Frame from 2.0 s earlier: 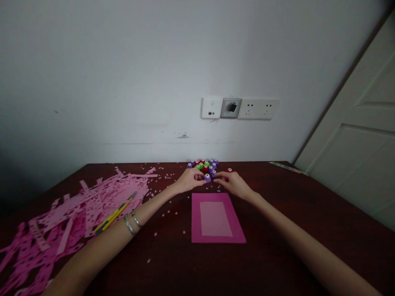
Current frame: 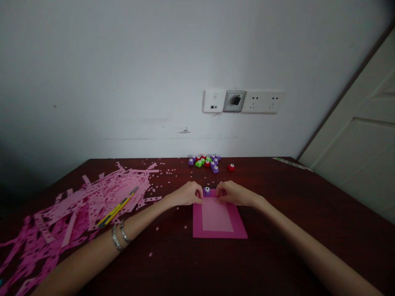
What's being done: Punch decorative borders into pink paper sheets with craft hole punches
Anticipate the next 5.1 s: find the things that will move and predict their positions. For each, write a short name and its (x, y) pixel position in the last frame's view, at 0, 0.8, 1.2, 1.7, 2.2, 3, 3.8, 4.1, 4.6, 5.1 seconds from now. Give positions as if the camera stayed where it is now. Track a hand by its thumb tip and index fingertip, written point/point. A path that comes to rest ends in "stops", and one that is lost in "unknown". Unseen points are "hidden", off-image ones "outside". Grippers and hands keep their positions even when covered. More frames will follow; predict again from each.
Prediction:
left hand: (204, 203)/(203, 201) (203, 200)/(203, 201) (202, 198)/(205, 200) (203, 197)/(205, 199) (203, 196)/(204, 199) (201, 194)/(203, 195) (198, 189)/(206, 187) (200, 190)/(202, 191) stops
right hand: (219, 200)/(219, 200) (220, 197)/(219, 199) (219, 194)/(218, 197) (220, 195)/(219, 199) (220, 195)/(219, 199) (220, 193)/(218, 197) stops

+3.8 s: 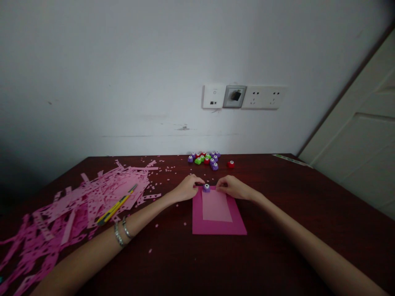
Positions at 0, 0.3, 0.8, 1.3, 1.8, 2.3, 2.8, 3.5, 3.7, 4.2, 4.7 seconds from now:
left hand: (197, 186)/(206, 184) (200, 187)/(202, 188) (201, 189)/(203, 190) (201, 188)/(202, 190) (202, 189)/(202, 191) (202, 189)/(202, 190) (203, 189)/(203, 191) (202, 189)/(203, 191) (203, 187)/(202, 189) (203, 180)/(201, 183) (208, 185)/(202, 186)
right hand: (218, 188)/(216, 192) (217, 188)/(217, 192) (218, 188)/(216, 191) (217, 187)/(216, 190) (218, 189)/(216, 191) (218, 188)/(217, 191) (218, 188)/(216, 190) (218, 188)/(216, 190) (217, 187)/(217, 189) (210, 181)/(217, 189) (208, 186)/(218, 190)

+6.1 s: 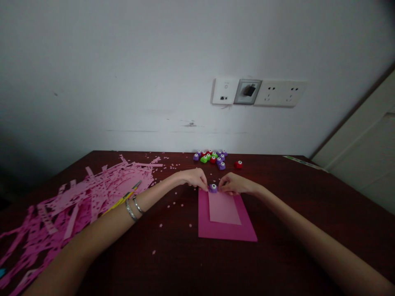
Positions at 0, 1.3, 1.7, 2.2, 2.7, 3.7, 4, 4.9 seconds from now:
left hand: (208, 191)/(207, 191) (208, 190)/(206, 191) (208, 184)/(204, 185) (216, 187)/(208, 188) (217, 187)/(208, 188) (215, 190)/(208, 190) (211, 188)/(208, 190) (220, 202)/(215, 193)
right hand: (221, 190)/(221, 193) (220, 190)/(223, 194) (219, 187)/(224, 192) (214, 186)/(223, 192) (216, 187)/(222, 190) (216, 189)/(223, 190) (215, 189)/(225, 189) (219, 185)/(220, 182)

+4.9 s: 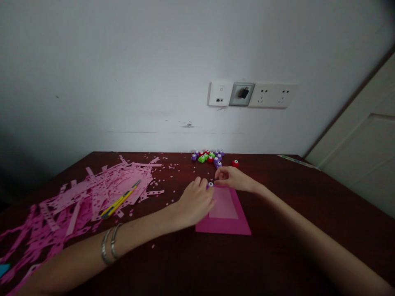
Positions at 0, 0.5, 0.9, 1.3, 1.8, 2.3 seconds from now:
purple craft punch: (210, 186) (210, 185) (222, 179) (254, 186) (264, 188) (264, 188)
left hand: (216, 198)/(211, 190) (224, 231)/(216, 204) (221, 233)/(215, 204) (218, 236)/(219, 208) (216, 231)/(218, 211) (218, 196)/(218, 187)
right hand: (215, 182)/(216, 180) (213, 189)/(209, 184) (224, 184)/(222, 179) (256, 189)/(253, 186) (265, 192)/(261, 187) (255, 177)/(253, 174)

